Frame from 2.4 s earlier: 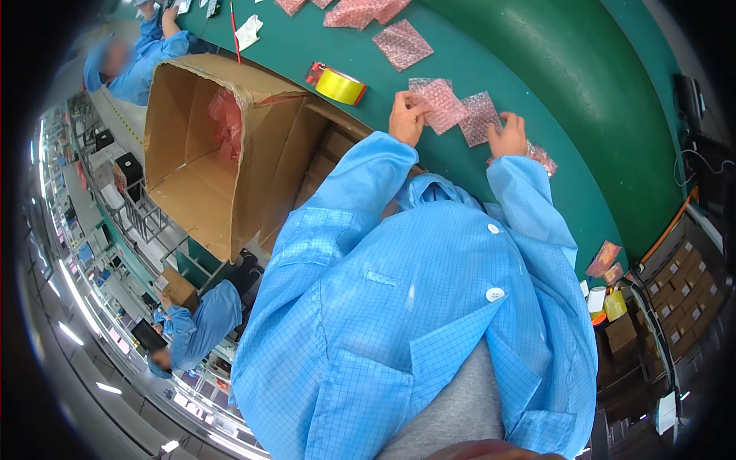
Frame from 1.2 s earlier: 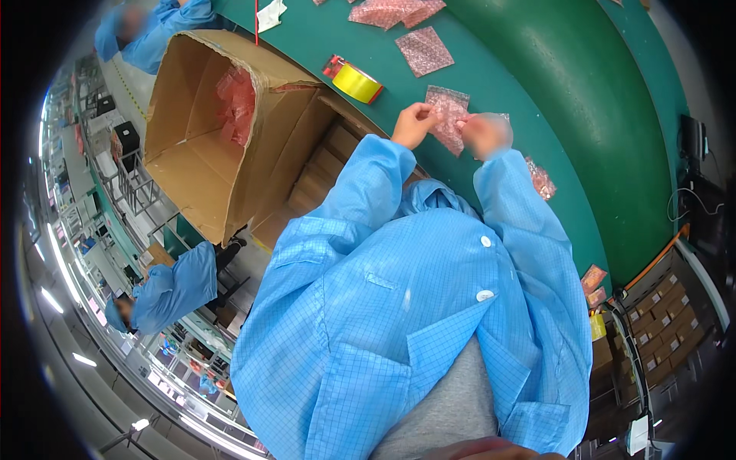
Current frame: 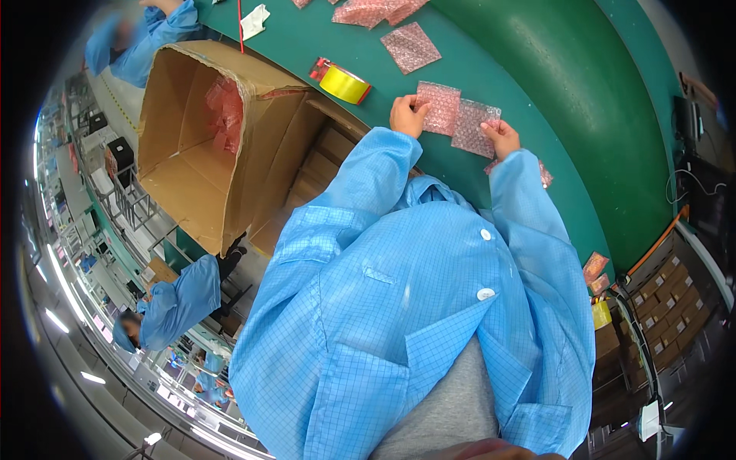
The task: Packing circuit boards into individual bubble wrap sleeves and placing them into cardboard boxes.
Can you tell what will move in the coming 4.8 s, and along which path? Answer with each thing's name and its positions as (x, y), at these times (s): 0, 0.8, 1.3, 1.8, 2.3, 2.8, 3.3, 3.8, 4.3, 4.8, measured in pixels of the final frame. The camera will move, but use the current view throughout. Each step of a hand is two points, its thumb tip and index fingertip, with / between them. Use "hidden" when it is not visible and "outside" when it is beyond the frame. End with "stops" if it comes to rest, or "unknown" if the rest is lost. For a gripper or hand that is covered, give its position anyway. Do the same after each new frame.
pink bubble wrap sleeve: (437, 108) (434, 112) (473, 146) (439, 82) stops
pink bubble wrap sleeve: (475, 128) (438, 115) (472, 156) hidden hidden hidden hidden hidden hidden hidden
circuit board packed in pink bubble wrap: (525, 170) (525, 170) (525, 170) (525, 170) (521, 172) (530, 187) (530, 187) (530, 187) (530, 187) (523, 173)
circuit board packed in pink bubble wrap: (544, 176) (544, 176) (544, 176) (528, 177) (533, 183) (540, 188) (545, 189) (542, 190) (545, 209) (529, 189)
left hand: (428, 106)/(418, 101) (427, 113)/(420, 102) (462, 138)/(466, 125) (431, 81)/(426, 61) (503, 180)/(495, 146) (533, 202)/(540, 175) (528, 191)/(529, 163) (528, 198)/(526, 166) (531, 215)/(542, 185) (510, 186)/(506, 153)
right hand: (481, 125)/(486, 123) (439, 121)/(448, 110) (479, 157)/(490, 148) (527, 182)/(540, 187) (515, 176)/(532, 179) (539, 165)/(536, 169) (538, 172)/(537, 170) (537, 182)/(535, 181) (528, 185)/(537, 186) (519, 179)/(525, 178)

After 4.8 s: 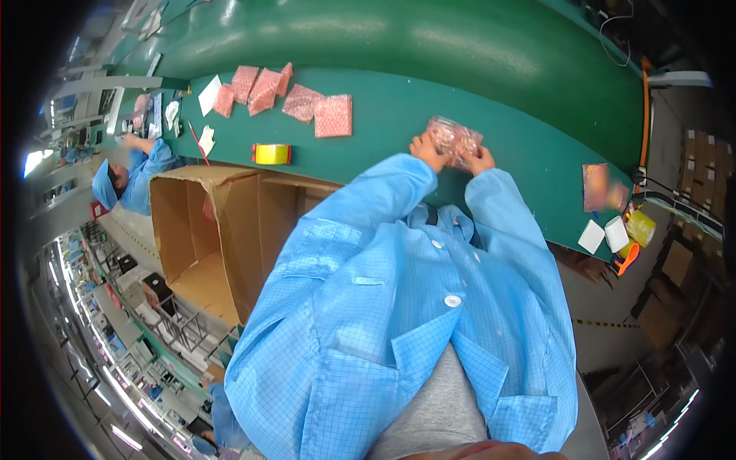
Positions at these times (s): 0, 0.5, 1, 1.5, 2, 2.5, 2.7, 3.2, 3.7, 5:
circuit board packed in pink bubble wrap: (445, 136) (486, 149) stops
circuit board packed in pink bubble wrap: (466, 147) (508, 163) stops
small circuit board: hidden hidden outside outside outside outside outside outside (410, 116) (429, 162)
left hand: (454, 158)/(434, 133) (475, 161)/(461, 131) (428, 249)/(466, 192) (365, 335)/(470, 291) (383, 96)/(376, 81) (349, 105)/(338, 89) (352, 112)/(344, 98) (352, 115)/(344, 112) (341, 109)/(339, 105) (396, 143)/(396, 136)
right hand: (464, 148)/(476, 146) (521, 159)/(539, 156) (414, 229)/(381, 170) (472, 318)/(396, 252) (449, 109)/(452, 93) outside outside outside (422, 138)/(422, 107) (443, 164)/(443, 158)

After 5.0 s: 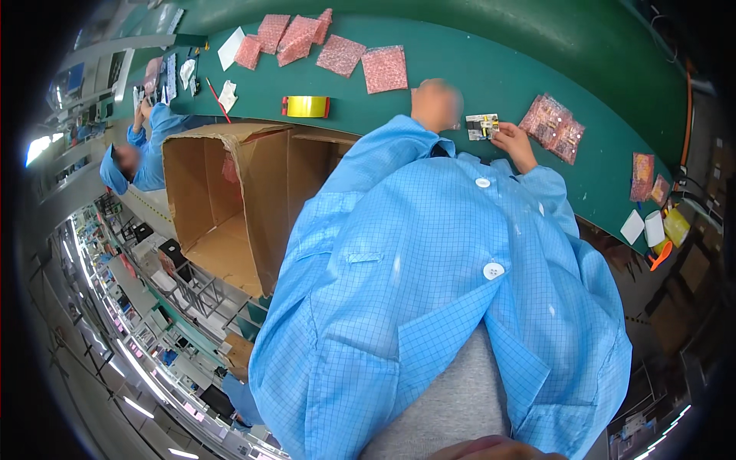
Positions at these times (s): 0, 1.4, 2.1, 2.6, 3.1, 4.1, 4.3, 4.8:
pink bubble wrap sleeve: (437, 106) (445, 100) (460, 97) (484, 95) (519, 117) (594, 124) (579, 126) (579, 126)
circuit board packed in pink bubble wrap: (545, 120) (545, 120) (545, 120) (545, 120) (545, 120) (586, 126) (567, 128) hidden
circuit board packed in pink bubble wrap: (566, 140) (566, 140) (566, 140) (566, 140) (566, 140) (606, 146) (593, 147) (593, 147)
small circuit board: (482, 127) (472, 107) (481, 108) (494, 105) (522, 117) (594, 124) (578, 128) (578, 128)
left hand: (446, 102)/(447, 95) (454, 106)/(454, 102) (469, 105)/(468, 99) (485, 103)/(483, 90) (520, 107)/(517, 100) (576, 126)/(565, 109) (544, 109)/(533, 93) (368, 43)/(353, 42)
right hand: (495, 129)/(494, 123) (483, 115)/(487, 105) (486, 113)/(491, 105) (498, 113)/(503, 108) (537, 117)/(534, 110) (589, 144)/(597, 145) (606, 134)/(620, 134) outside

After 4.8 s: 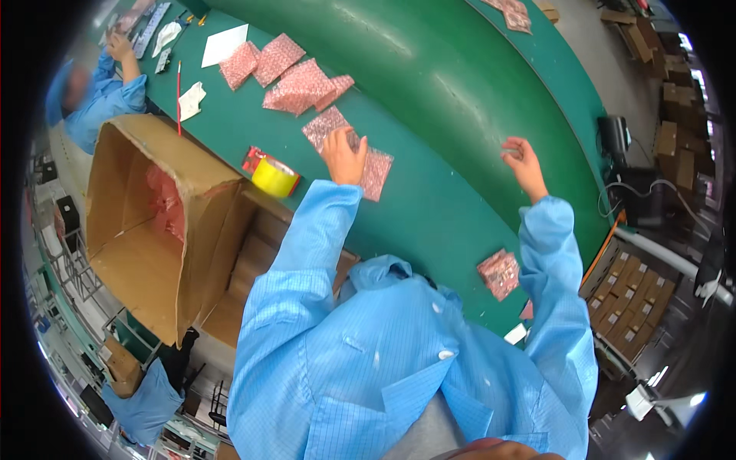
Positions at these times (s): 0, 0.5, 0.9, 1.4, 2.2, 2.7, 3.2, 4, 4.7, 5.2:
pink bubble wrap sleeve: hidden hidden hidden (367, 175) (390, 195) (411, 229) (412, 228) (426, 230) (442, 229) (445, 235)
small circuit board: hidden outside outside (426, 177) (443, 242) (447, 247) (437, 241) (435, 244) (443, 235) (444, 236)
left hand: (367, 139)/(353, 130) (354, 146)/(345, 142) (355, 151)/(344, 147) (348, 138)/(348, 133) (382, 214)/(382, 210) (419, 237)/(421, 232) (419, 233)/(421, 230) (425, 237)/(428, 234) (434, 233)/(437, 229) (440, 245)/(443, 241)
right hand: (503, 155)/(508, 139) outside outside (429, 195)/(447, 168) (439, 251)/(450, 242) (446, 259)/(454, 251) (437, 253)/(447, 242) (440, 250)/(443, 245) (444, 243)/(451, 235) (442, 245)/(447, 236)

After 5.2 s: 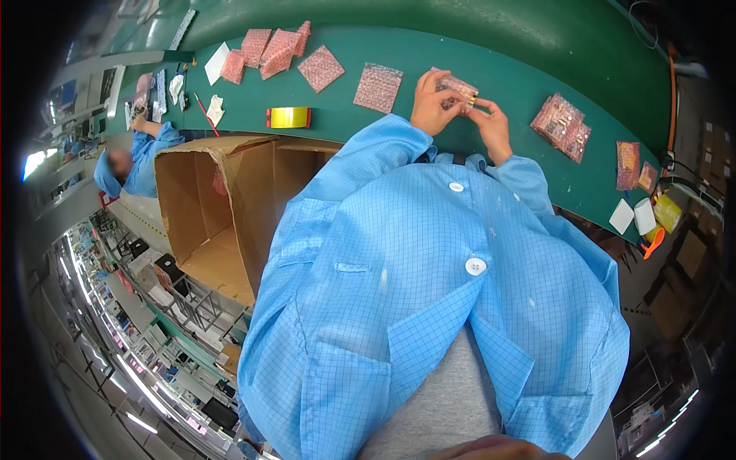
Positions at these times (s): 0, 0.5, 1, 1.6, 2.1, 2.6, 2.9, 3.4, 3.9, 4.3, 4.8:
pink bubble wrap sleeve: (453, 90) (453, 95) (445, 101) (442, 94) (440, 75) (410, 59) stops
small circuit board: (462, 97) (459, 100) (452, 105) (444, 94) (441, 76) (410, 59) stops
small circuit board: hidden hidden hidden hidden hidden hidden hidden outside outside (460, 68) (464, 97)
left hand: (460, 106)/(460, 99) (448, 83)/(435, 65) (450, 108)/(460, 103) (447, 105)/(447, 88) (450, 98)/(445, 88) (344, 76)/(337, 71) (349, 83)/(342, 78) (357, 89)/(347, 86) (352, 86)/(342, 82) (343, 75)/(335, 71) (397, 101)/(393, 92)
right hand: (466, 108)/(471, 100) (475, 112)/(476, 103) (475, 119)/(472, 108) (467, 111)/(465, 99) (455, 81)/(452, 68) (434, 12)/(429, 8) outside outside outside (472, 76)/(473, 72) (472, 116)/(490, 105)

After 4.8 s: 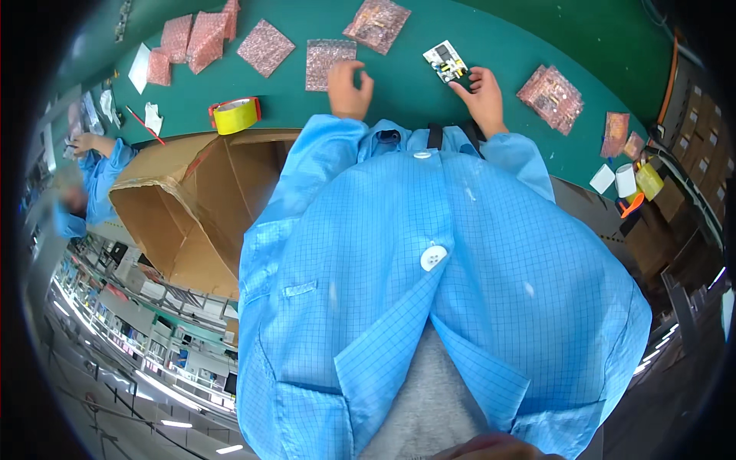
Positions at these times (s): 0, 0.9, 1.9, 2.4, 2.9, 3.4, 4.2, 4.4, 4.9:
pink bubble wrap sleeve: (329, 64) (353, 80) (379, 85) (383, 85) (385, 86) (383, 83) (415, 75) (417, 75) (435, 86)
small circuit board: (445, 62) (446, 60) (441, 77) (440, 75) (428, 78) (429, 76) (431, 73) (434, 73) (435, 84)
left hand: (365, 74)/(360, 65) (372, 93)/(366, 72) (395, 83)/(393, 78) (397, 84)/(395, 80) (401, 86)/(399, 82) (397, 83)/(395, 80) (411, 82)/(411, 76) (418, 83)/(417, 78) (441, 86)/(442, 75)
right hand: (455, 84)/(475, 71) (452, 77)/(468, 64) (449, 93)/(459, 71) (449, 87)/(456, 68) (437, 89)/(439, 68) (441, 89)/(447, 73) (441, 85)/(444, 72) (439, 87)/(444, 73) (447, 94)/(450, 78)

